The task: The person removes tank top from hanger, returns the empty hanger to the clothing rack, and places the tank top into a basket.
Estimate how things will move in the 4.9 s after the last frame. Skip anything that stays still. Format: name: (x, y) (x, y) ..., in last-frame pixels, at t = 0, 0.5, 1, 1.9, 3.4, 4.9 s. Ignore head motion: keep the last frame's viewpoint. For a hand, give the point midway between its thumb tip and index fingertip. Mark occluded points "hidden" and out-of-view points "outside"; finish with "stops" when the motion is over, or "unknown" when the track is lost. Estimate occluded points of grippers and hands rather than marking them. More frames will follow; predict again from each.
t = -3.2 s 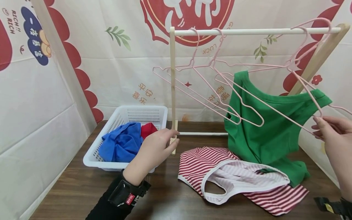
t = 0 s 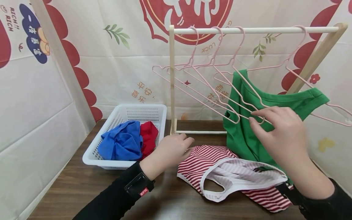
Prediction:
red and white striped tank top: (232, 174) (232, 174) (220, 171) (218, 172) (190, 153) (187, 151)
left hand: (198, 146) (205, 158) (205, 163) (202, 159) (172, 112) (198, 163)
right hand: (257, 116) (233, 139) (223, 154) (227, 159) (232, 147) (216, 154)

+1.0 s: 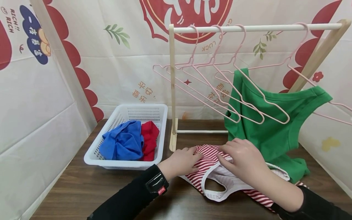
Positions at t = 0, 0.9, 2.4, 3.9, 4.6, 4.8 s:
red and white striped tank top: (221, 171) (219, 172) (190, 153) stops
left hand: (206, 163) (204, 158) (173, 112) (199, 162) (195, 167) (197, 167)
right hand: (224, 153) (228, 158) (233, 147) (217, 154) (216, 157) (216, 156)

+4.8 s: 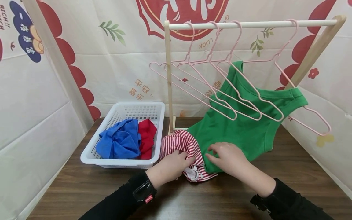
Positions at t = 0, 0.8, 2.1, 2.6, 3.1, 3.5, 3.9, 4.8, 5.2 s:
red and white striped tank top: (186, 150) (191, 151) (146, 101) (138, 105) (137, 113) (139, 121) (142, 117) stops
left hand: (194, 165) (193, 134) (139, 85) (134, 87) (132, 95) (133, 108) (137, 108) (165, 108) (181, 112)
right hand: (213, 154) (219, 136) (202, 127) (201, 124) (200, 125) (200, 125) (200, 126) (197, 124) (197, 124)

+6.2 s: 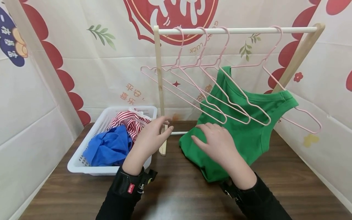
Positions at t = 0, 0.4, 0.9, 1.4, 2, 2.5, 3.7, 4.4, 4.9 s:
green tank top: (239, 126) (239, 126) (239, 126) (239, 126) (239, 126) (239, 126) (223, 122) (220, 118) (225, 121)
pink wire hanger: (262, 84) (262, 84) (262, 84) (262, 84) (262, 84) (262, 84) (248, 80) (246, 75) (253, 79)
left hand: (179, 124) (177, 125) (180, 127) (185, 131) (191, 136) unknown
right hand: (201, 132) (204, 132) (212, 132) (242, 120) (276, 101) (284, 100) (278, 114) (278, 110) (290, 113)

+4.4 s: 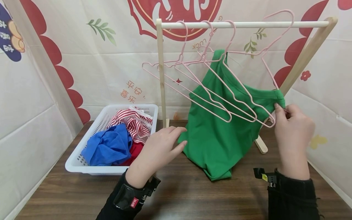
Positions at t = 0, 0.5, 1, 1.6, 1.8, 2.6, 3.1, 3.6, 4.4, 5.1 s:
green tank top: (227, 119) (231, 123) (231, 129) (229, 135) (228, 137) (223, 143) (219, 145) (214, 146) (204, 150) (197, 152)
pink wire hanger: (253, 73) (260, 77) (249, 87) (237, 98) (235, 100) (221, 110) (212, 115) (203, 118) (196, 123) (188, 125)
left hand: (192, 136) (191, 136) (187, 130) (181, 126) (180, 125) (175, 121) (175, 123) (174, 124) (165, 129) (155, 132)
right hand: (286, 110) (299, 114) (295, 116) (281, 120) (277, 122) (271, 129) (264, 132) (258, 133) (247, 136) (238, 137)

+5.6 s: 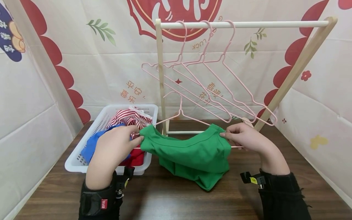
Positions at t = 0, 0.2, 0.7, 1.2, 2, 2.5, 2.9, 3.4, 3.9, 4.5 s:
green tank top: (190, 154) (189, 154) (189, 153) (190, 151) (194, 148) (194, 153) (196, 156) (197, 155) (197, 147) (196, 144)
pink wire hanger: (181, 127) (180, 127) (182, 121) (188, 114) (192, 113) (204, 118) (212, 121) (215, 122) (223, 115) (229, 109)
left hand: (147, 136) (145, 138) (144, 133) (145, 124) (146, 122) (156, 125) (165, 128) (164, 125) (153, 120) (143, 116)
right hand: (233, 139) (232, 139) (234, 136) (241, 133) (248, 122) (239, 123) (236, 125) (238, 124) (248, 118) (253, 115)

